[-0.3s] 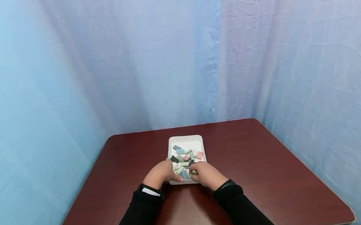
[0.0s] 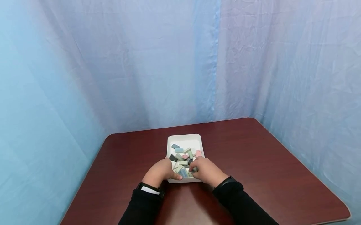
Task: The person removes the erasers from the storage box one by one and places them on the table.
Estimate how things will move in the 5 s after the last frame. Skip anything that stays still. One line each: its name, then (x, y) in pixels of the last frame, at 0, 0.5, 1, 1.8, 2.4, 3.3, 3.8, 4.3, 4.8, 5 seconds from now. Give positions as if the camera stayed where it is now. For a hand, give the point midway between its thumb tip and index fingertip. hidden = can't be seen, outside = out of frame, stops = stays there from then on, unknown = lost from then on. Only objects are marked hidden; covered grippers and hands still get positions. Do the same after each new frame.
gray eraser: (195, 169) (214, 156) (224, 156) hidden hidden hidden (229, 162) stops
left hand: (177, 169) (178, 175) (178, 176) (178, 176) (177, 173) (179, 176) stops
right hand: (194, 172) (212, 159) (226, 159) (230, 161) (228, 161) (216, 158) (194, 171) stops

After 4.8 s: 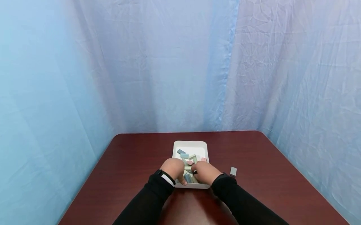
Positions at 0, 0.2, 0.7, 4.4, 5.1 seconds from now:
black eraser: (195, 173) (195, 172) (199, 166) hidden hidden

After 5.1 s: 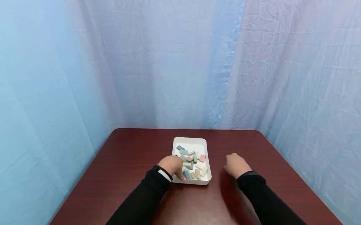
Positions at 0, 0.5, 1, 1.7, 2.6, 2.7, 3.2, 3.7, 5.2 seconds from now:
right hand: (226, 164) (199, 159) (198, 161) (198, 163) (218, 156) (222, 157) (219, 164) (219, 168) (207, 164)

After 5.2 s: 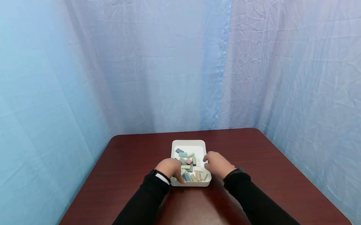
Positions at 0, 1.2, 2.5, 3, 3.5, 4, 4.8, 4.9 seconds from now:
tan eraser: (198, 176) (197, 176) (209, 163) (244, 161) (248, 172) hidden hidden hidden
right hand: (206, 164) (199, 176) (209, 163) (241, 160) (248, 171) stops

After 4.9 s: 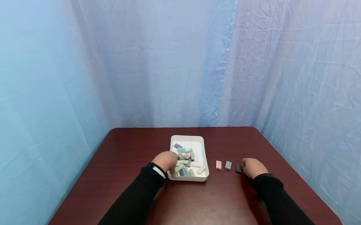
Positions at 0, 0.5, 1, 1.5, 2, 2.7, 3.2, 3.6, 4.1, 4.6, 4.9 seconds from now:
greenish-beige eraser: (192, 173) (192, 173) (192, 173) (192, 173) (192, 171) (214, 163) (231, 174) (231, 179) (231, 180) (232, 181) (233, 182)
right hand: (244, 169) (218, 159) (190, 169) (189, 173) (191, 172) (212, 166) (229, 176) stops

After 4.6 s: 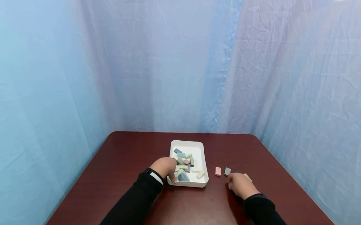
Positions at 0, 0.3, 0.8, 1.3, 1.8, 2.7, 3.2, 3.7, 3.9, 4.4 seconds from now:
white eraser: (197, 169) (197, 169) (197, 169) hidden hidden (197, 173) (199, 161) (224, 170) (229, 173) (239, 185)
right hand: (229, 184) (229, 184) (221, 175) (193, 170) (196, 172) (196, 177) (197, 163) (221, 171) (227, 173) (237, 183)

